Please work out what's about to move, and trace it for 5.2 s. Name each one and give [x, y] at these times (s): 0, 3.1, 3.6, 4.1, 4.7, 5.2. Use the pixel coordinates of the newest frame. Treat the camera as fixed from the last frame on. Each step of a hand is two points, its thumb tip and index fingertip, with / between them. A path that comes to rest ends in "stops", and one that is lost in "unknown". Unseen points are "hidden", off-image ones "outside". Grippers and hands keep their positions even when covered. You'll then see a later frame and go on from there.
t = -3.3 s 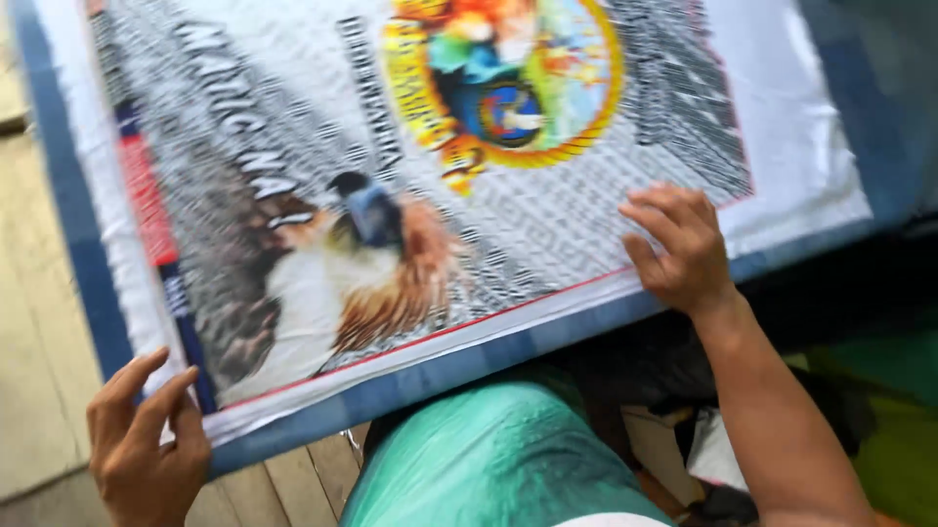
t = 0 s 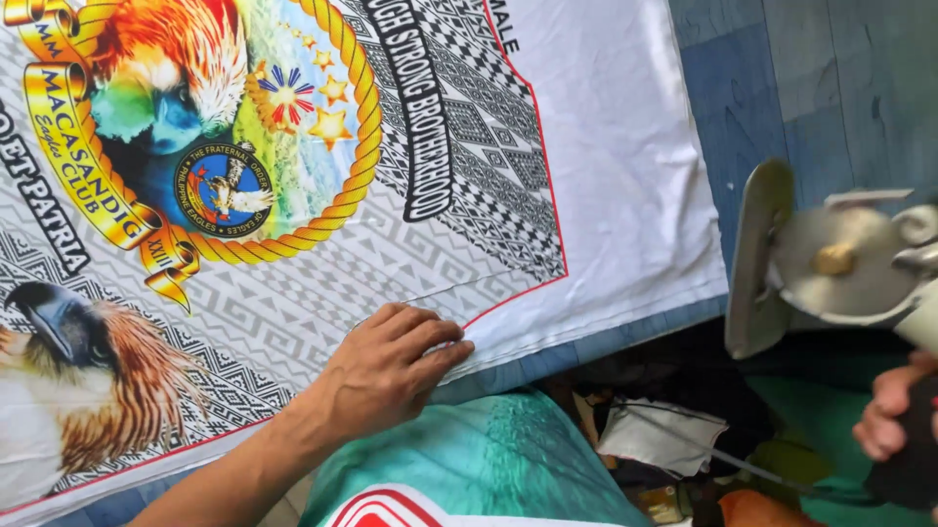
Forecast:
white fabric panel with eagle print: [234, 114] [248, 140] [250, 124] [235, 120] stops
electric rotary fabric cutter: [847, 266] [825, 133] stops
left hand: [451, 359]/[469, 347] outside unknown
right hand: [927, 367]/[897, 408] [548, 248]/[542, 245] [544, 249]/[541, 248] [556, 239]/[547, 222] [541, 232]/[534, 218] [570, 275]/[563, 256]

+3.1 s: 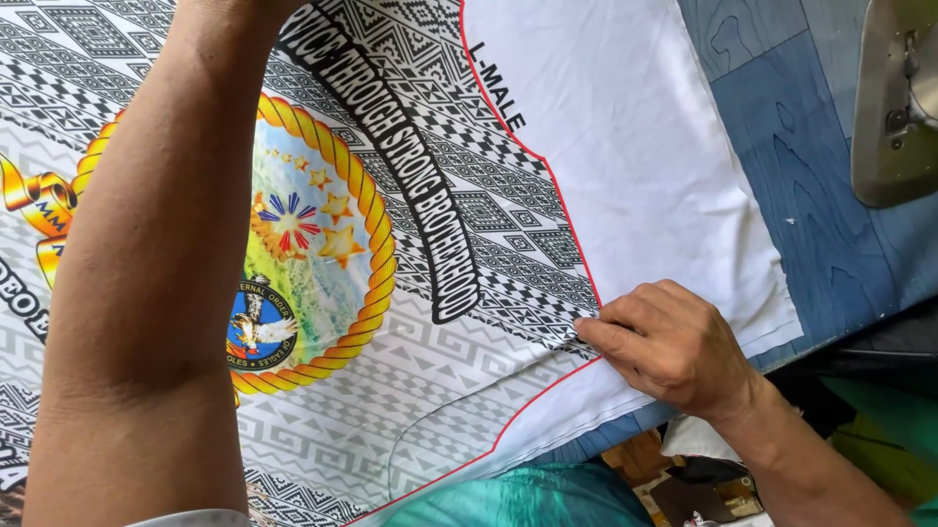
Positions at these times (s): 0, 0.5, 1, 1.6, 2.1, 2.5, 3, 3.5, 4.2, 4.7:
white fabric panel with eagle print: [264, 242] [263, 248] [247, 256] [247, 256] [247, 256] [247, 256] [268, 290] [289, 307] [331, 328] [305, 381]
right hand: [590, 328]/[582, 327] [586, 331]/[582, 330] [599, 331]/[587, 316] [580, 320]/[571, 307] [619, 361]/[609, 344] [684, 395]/[684, 364] [673, 386]/[687, 367] [662, 381]/[679, 370] [661, 342]/[667, 347] [706, 422]/[715, 385]

